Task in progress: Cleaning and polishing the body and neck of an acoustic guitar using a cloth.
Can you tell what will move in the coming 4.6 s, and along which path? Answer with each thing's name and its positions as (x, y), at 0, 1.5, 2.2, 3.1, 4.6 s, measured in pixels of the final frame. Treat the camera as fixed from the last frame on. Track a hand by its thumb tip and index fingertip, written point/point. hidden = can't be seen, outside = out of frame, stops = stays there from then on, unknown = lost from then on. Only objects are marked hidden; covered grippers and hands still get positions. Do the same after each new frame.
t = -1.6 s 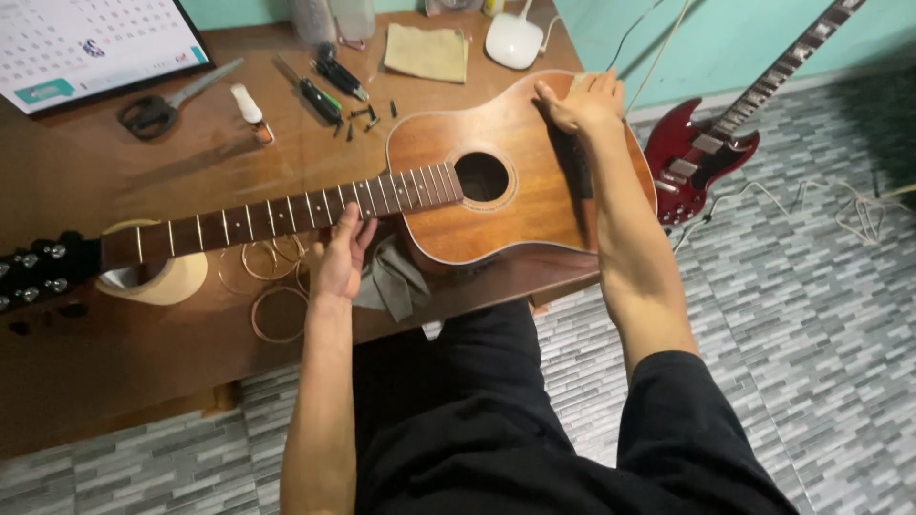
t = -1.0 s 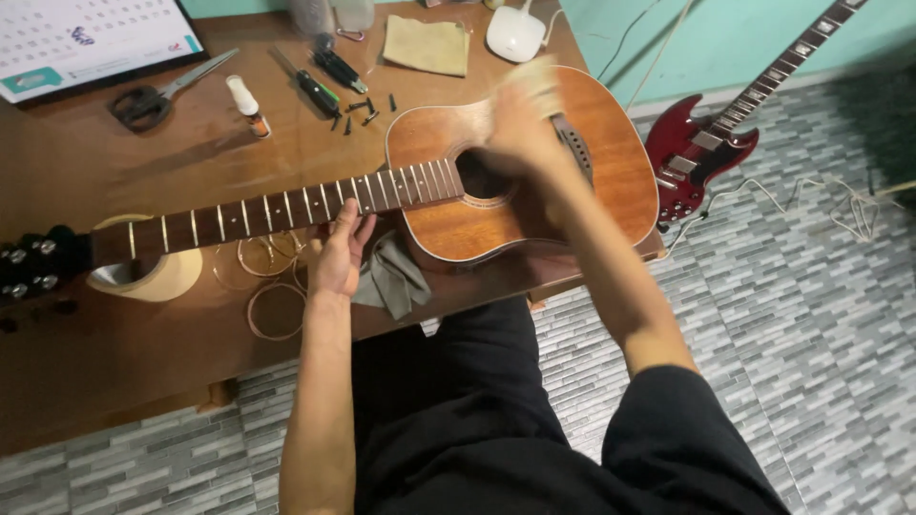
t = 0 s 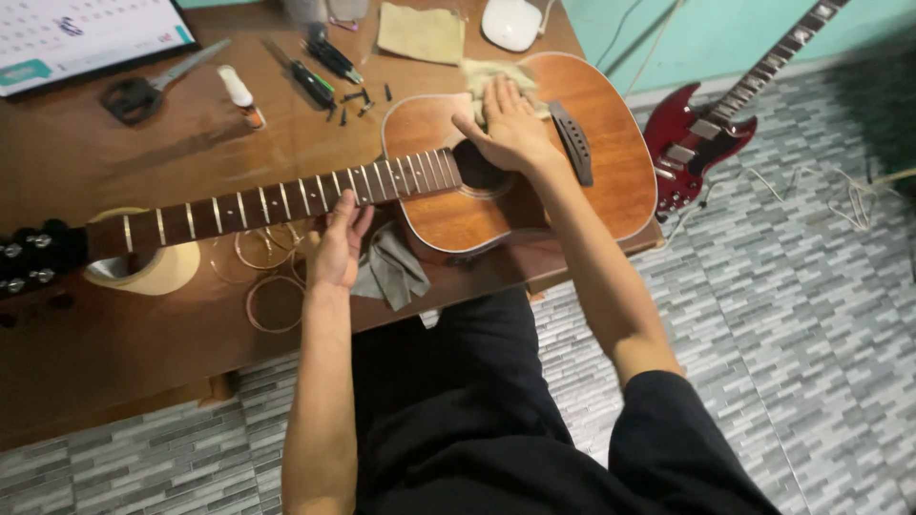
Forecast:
small beige polishing cloth: (501, 89) (418, 101) (449, 111) (470, 89) (467, 191)
left hand: (349, 192)/(329, 202) (348, 191)/(332, 202) (350, 184)/(332, 195) (348, 190)/(334, 226) (351, 190)/(331, 190)
right hand: (449, 126)/(477, 88) (442, 91)/(440, 78) (441, 132)/(443, 117) (453, 108)/(445, 102) (416, 232)/(450, 196)

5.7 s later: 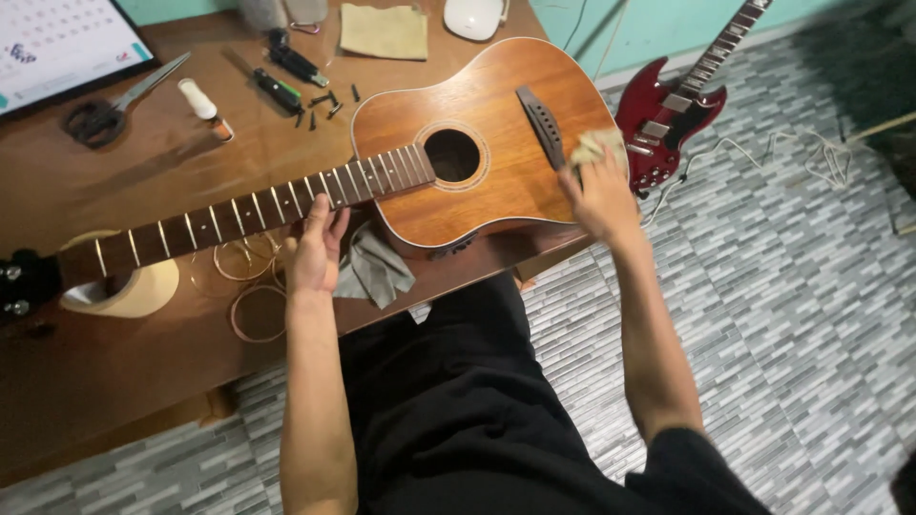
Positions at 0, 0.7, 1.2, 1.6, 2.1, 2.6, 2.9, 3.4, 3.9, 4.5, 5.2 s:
small beige polishing cloth: (598, 150) (601, 130) (577, 72) (543, 55) (523, 53) (560, 176) (545, 124) (538, 109) (526, 107) (518, 98) (508, 91)
right hand: (557, 172)/(571, 157) (562, 147)/(587, 124) (529, 63)/(566, 68) (487, 58)/(522, 48) (466, 74)/(513, 51) (523, 224)/(554, 177) (513, 153)/(544, 115) (524, 137)/(529, 105) (538, 104)/(525, 102) (520, 99)/(516, 99) (512, 87)/(503, 88)

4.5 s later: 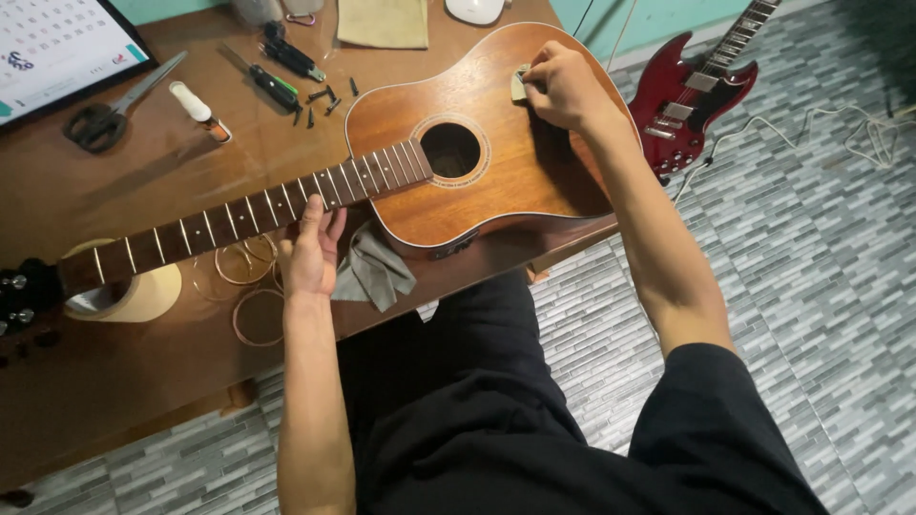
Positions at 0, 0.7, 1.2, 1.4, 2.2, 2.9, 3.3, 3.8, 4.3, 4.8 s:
small beige polishing cloth: (522, 83) (512, 75) (528, 86) (555, 115) (573, 138) (556, 148) (552, 128) (548, 123) (553, 122) (562, 132)
left hand: (316, 200)/(311, 211) (317, 200)/(313, 207) (315, 202)/(308, 209) (316, 202)/(311, 213) (315, 201)/(312, 209) (319, 200)/(308, 197) (319, 202)/(298, 218) (321, 225)/(327, 238) (521, 145)/(550, 114) (521, 131)/(540, 113)
right hand: (525, 84)/(521, 84) (516, 70)/(506, 72) (535, 78)/(523, 79) (557, 116)/(552, 115) (575, 134)/(568, 129) (556, 156)/(555, 153) (563, 128)/(554, 110) (559, 134)/(552, 114) (557, 144)/(551, 119) (564, 147)/(557, 140)

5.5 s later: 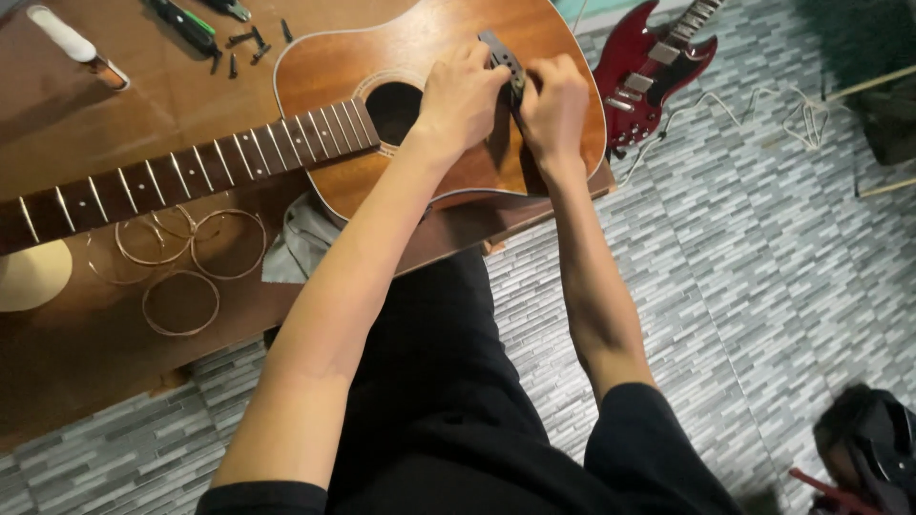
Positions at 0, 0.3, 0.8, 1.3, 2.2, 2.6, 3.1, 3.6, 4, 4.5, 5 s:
small beige polishing cloth: (520, 84) (523, 96) (487, 42) (467, 22) (478, 45) (483, 56) (497, 21) (518, 78) (508, 20) (566, 88) (546, 112)
left hand: (482, 89)/(497, 85) (486, 89)/(499, 84) (537, 135)/(497, 83) (531, 130)/(500, 102) outside/(476, 37) outside/(483, 20) outside (487, 26)/(489, 13) (490, 97)/(503, 92) (485, 98)/(509, 84) (496, 105)/(507, 94)
right hand: (532, 75)/(524, 67) (527, 99)/(517, 85) (488, 48)/(482, 35) (472, 17)/(475, 30) (478, 44)/(490, 53) (488, 68)/(489, 71) (498, 14)/(492, 9) (524, 102)/(515, 96) (529, 36)/(515, 25) (563, 103)/(554, 95) (555, 121)/(544, 104)

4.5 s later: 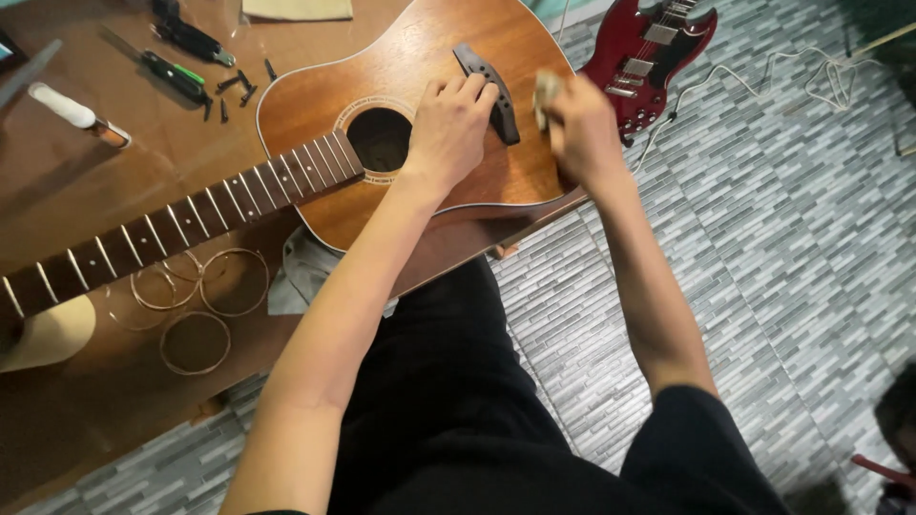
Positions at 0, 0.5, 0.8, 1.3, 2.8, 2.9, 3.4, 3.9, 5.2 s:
small beige polishing cloth: (545, 97) (527, 124) (497, 33) (535, 55) (485, 20) (457, 20) (518, 113) (526, 101) (529, 100)
left hand: (464, 118)/(486, 101) (476, 123)/(486, 111) (474, 129)/(487, 114) (474, 132)/(488, 111) (494, 132)/(488, 102) (495, 132)/(488, 104) (491, 133)/(488, 101) (491, 133)/(485, 102) (479, 123)/(484, 113)
right hand: (545, 112)/(534, 106) (538, 131)/(524, 116) (505, 62)/(490, 44) (550, 70)/(533, 59) (490, 33)/(469, 12) (463, 37)/(449, 30) (522, 119)/(515, 109) (527, 107)/(520, 100) (531, 115)/(521, 109)

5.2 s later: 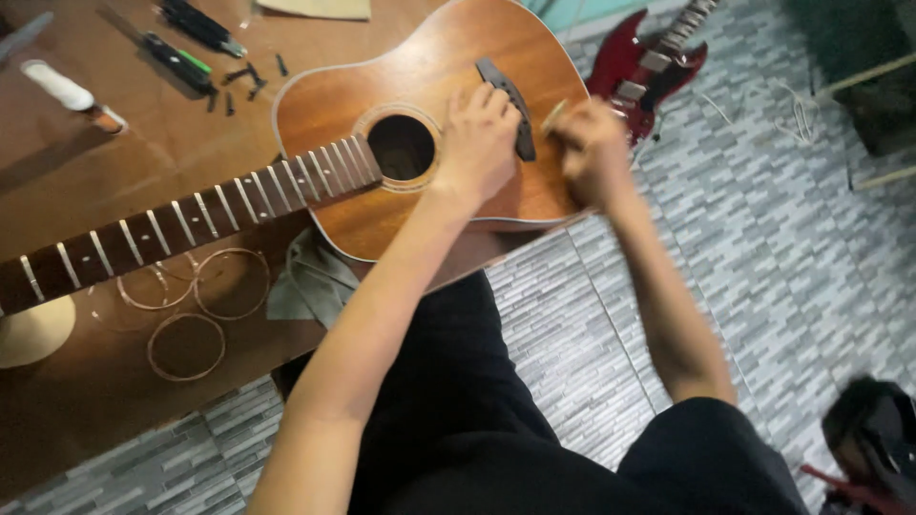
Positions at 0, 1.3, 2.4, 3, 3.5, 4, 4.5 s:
small beige polishing cloth: (554, 119) (545, 64) (512, 192) (517, 181) (567, 176) (403, 212) (301, 176)
left hand: (504, 137)/(509, 128) (499, 138)/(512, 130) (494, 129)/(508, 124) (491, 129)/(504, 125) (370, 246)/(375, 226) (342, 296)/(345, 270) (123, 295)/(130, 286)
right hand: (554, 134)/(545, 126) (560, 66)/(559, 69) (529, 218)/(530, 202) (521, 201)/(530, 185) (576, 199)/(569, 186) (419, 232)/(403, 217) (336, 172)/(317, 174)

